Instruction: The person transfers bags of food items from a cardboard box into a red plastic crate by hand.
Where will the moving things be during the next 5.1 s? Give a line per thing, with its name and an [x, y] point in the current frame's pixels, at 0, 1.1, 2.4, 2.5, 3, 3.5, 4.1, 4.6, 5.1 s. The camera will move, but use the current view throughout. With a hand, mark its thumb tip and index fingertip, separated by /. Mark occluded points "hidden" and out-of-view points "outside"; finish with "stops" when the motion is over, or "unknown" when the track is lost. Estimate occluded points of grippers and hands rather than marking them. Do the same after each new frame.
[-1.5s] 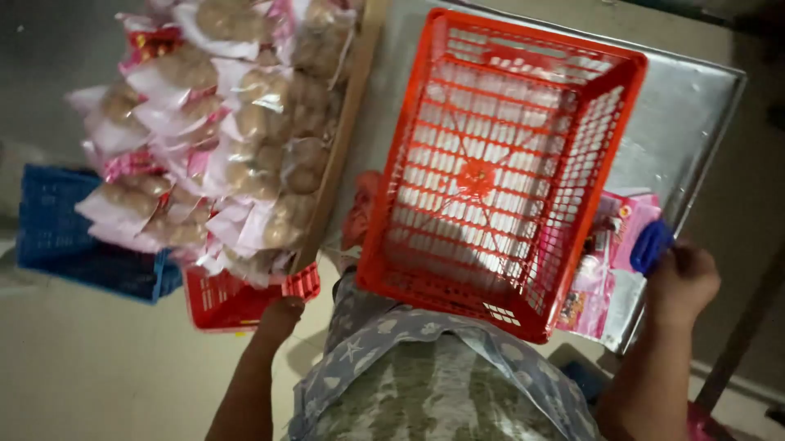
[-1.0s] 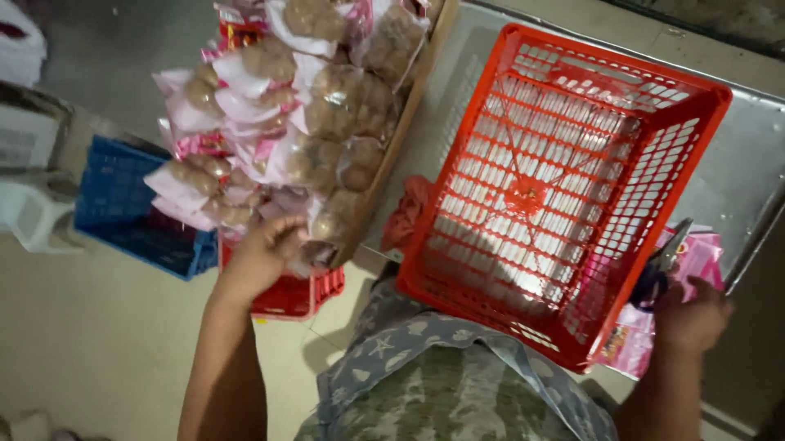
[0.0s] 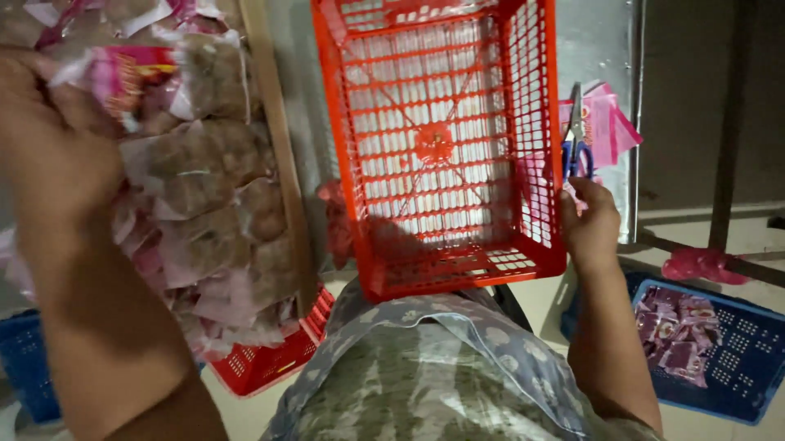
pink and clear food bag: [129, 76] [464, 187] [477, 20] [482, 19] outside stops
pink and clear food bag: [213, 76] [213, 76] [213, 76] [213, 76] [213, 76] [204, 76] [372, 108] [435, 97] [502, 34]
left hand: [52, 91]/[61, 75] [449, 185]/[454, 162] [440, 71]/[442, 49] [412, 96]/[414, 77] [172, 78]/[136, 77] [162, 78]/[167, 56] [353, 75]/[338, 38] [424, 82]/[416, 75] [486, 25]/[494, 20]
right hand: [565, 194]/[572, 181] [452, 128]/[430, 173] [468, 50]/[464, 63] [457, 13]/[453, 31] [436, 91]/[422, 66] [408, 125]/[401, 121] [395, 90]/[374, 81] [461, 79]/[453, 74] [479, 81]/[480, 78]

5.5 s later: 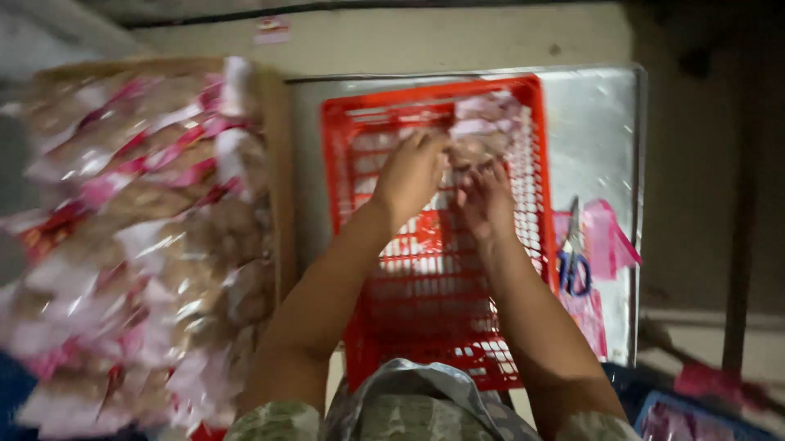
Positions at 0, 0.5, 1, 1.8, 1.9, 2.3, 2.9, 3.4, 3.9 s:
pink and clear food bag: [243, 163] [243, 163] [250, 154] [316, 217] [334, 217] [393, 192] [436, 207] [474, 229] [414, 204]
pink and clear food bag: [239, 88] [239, 88] [239, 88] [239, 88] [239, 88] [239, 88] [239, 88] [243, 94] [362, 162]
left hand: [444, 157]/[449, 143] [228, 150]/[225, 151] [246, 132]/[239, 118] [297, 170]/[298, 174] [313, 167]/[301, 167] [376, 214]/[361, 225] [260, 99]/[253, 110] [224, 110]/[232, 96] [336, 203]/[327, 202]
right hand: [481, 172]/[492, 160] [406, 222]/[406, 210] [401, 233]/[402, 228] [353, 206]/[330, 194] [370, 205]/[353, 187] [414, 194]/[407, 180] [469, 216]/[442, 187] [498, 236]/[465, 202] [452, 208]/[420, 184]

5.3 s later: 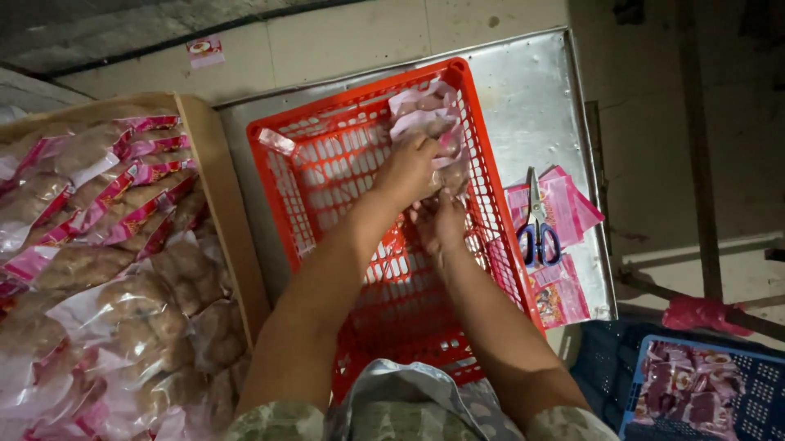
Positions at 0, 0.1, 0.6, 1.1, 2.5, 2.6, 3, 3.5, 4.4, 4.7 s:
pink and clear food bag: [125, 321] [125, 321] [125, 321] [125, 315] [409, 266] [430, 252] [435, 270] [418, 280] [395, 258] [411, 250]
pink and clear food bag: hidden hidden hidden [159, 298] [173, 280] [172, 277] [175, 271] [181, 266] [343, 293] [369, 272]
left hand: [445, 176]/[438, 156] [433, 171]/[437, 146] [349, 256]/[346, 235] [128, 360]/[69, 363] [159, 305]/[131, 302] [149, 307]/[145, 298] [151, 302]/[144, 304] [173, 280]/[147, 288] [354, 296]/[334, 256] [347, 315]/[331, 275]
right hand: [443, 184]/[439, 190] [438, 184]/[430, 188] [435, 188]/[438, 195] [351, 235]/[353, 235] [411, 256]/[389, 252] [439, 255]/[401, 240] [428, 256]/[402, 260] [401, 260]/[380, 267] [399, 243]/[358, 235] [401, 238]/[375, 234]

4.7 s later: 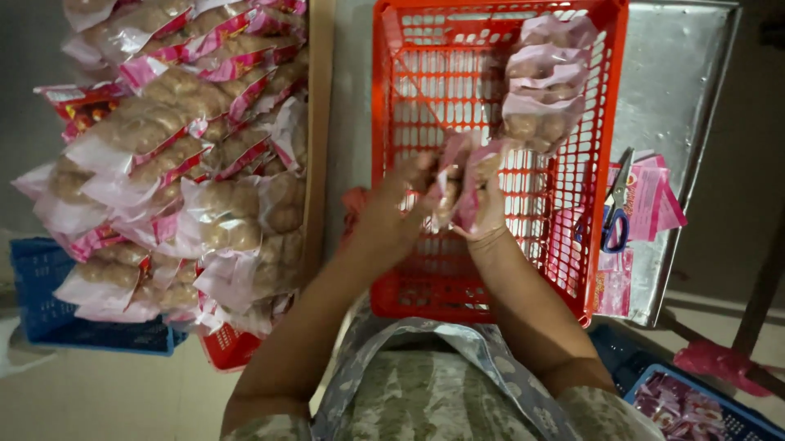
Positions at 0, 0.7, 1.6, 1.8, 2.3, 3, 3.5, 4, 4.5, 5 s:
pink and clear food bag: [481, 186] [525, 197] [523, 210] [490, 208] [504, 208] [542, 189] [529, 195] [529, 202] stops
pink and clear food bag: [449, 181] [491, 189] [486, 204] [467, 194] [506, 178] [558, 170] [538, 172] stops
pink and clear food bag: [223, 214] [222, 214] [252, 184] [443, 188] [496, 166] [558, 147] [540, 145] stops
pink and clear food bag: [291, 132] [291, 132] [291, 132] [291, 132] [291, 132] [291, 132] [291, 132] [291, 132] [294, 117] [283, 117]
left hand: [435, 199]/[426, 160] [201, 213]/[165, 216] [233, 200]/[224, 171] [434, 203]/[438, 200] [499, 201]/[483, 180] [549, 171]/[553, 164] [446, 175]/[452, 161] [303, 204]/[300, 194] [312, 138]/[298, 140] [280, 140]/[275, 136]
right hand: [481, 166]/[455, 156] [526, 208]/[483, 147] [539, 187]/[483, 170] [501, 178]/[462, 186] [550, 190]/[508, 173] [535, 201]/[528, 204] [541, 195]/[542, 193] [516, 219]/[535, 210] [470, 227]/[473, 212] [429, 221]/[422, 204]

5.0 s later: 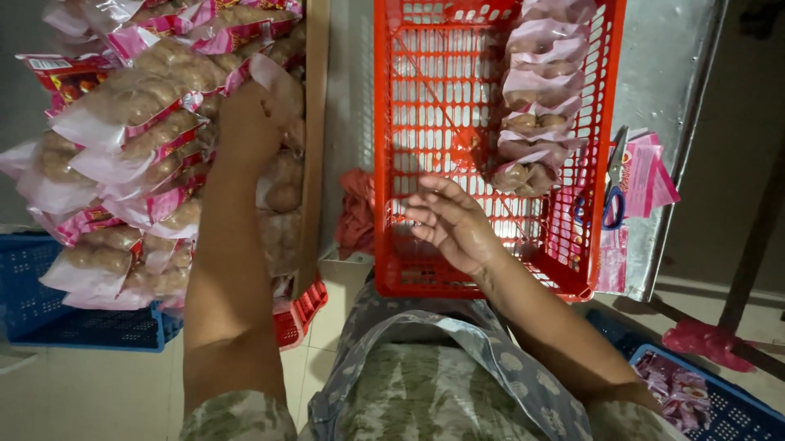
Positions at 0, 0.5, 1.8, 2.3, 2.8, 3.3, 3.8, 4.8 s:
pink and clear food bag: [277, 93] [397, 185] [460, 215] [453, 185] [516, 207] [548, 192] [547, 199] [504, 242]
pink and clear food bag: [281, 181] [281, 181] [278, 168] [433, 148] [474, 198] [502, 184] [501, 188] [473, 220]
pink and clear food bag: [277, 239] [277, 239] [277, 239] [277, 239] [277, 239] [258, 240] [267, 235] [460, 215]
left hand: [275, 117]/[269, 113] [364, 212]/[352, 190] [261, 163]/[260, 161] [440, 169]/[432, 155] [307, 175]/[298, 161] [264, 224]/[235, 219] [269, 227]/[258, 223] [474, 206]/[457, 173]
right hand: [429, 197]/[422, 180] [413, 168]/[403, 179] [497, 211]/[461, 206] [477, 184]/[442, 173] [480, 165]/[450, 188] [493, 189]/[464, 209] [524, 208]/[491, 226] [521, 230]/[503, 227]

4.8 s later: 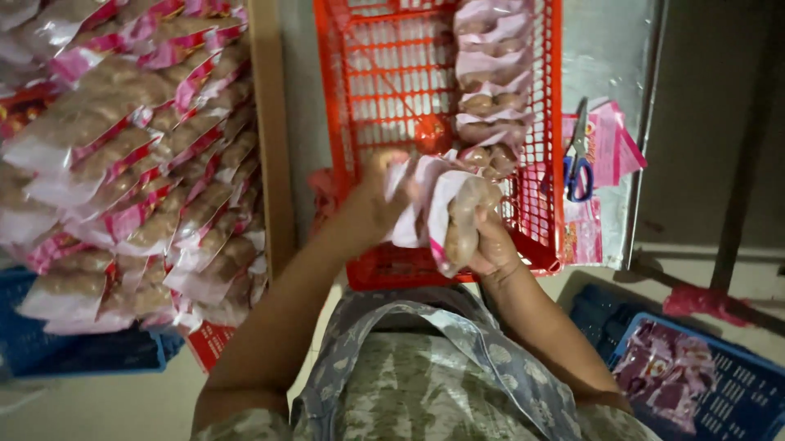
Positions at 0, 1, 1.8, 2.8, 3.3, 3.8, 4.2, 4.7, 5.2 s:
pink and clear food bag: [461, 220] [502, 221] [503, 212] [478, 218] stops
pink and clear food bag: [428, 202] [514, 202] [503, 196] [484, 196] stops
pink and clear food bag: [402, 196] [510, 177] [503, 177] [484, 177] stops
left hand: [420, 186]/[405, 157] [514, 217]/[520, 201] [476, 227]/[487, 197] [216, 242]/[217, 223] [229, 228]/[223, 208] outside outside outside outside
right hand: [476, 207]/[461, 206] [509, 232]/[493, 228] [505, 198]/[498, 191] [513, 230]/[497, 231] [535, 205]/[541, 190] [549, 195]/[555, 190] [525, 193]/[535, 189] [504, 196]/[530, 192] [504, 196]/[531, 192]

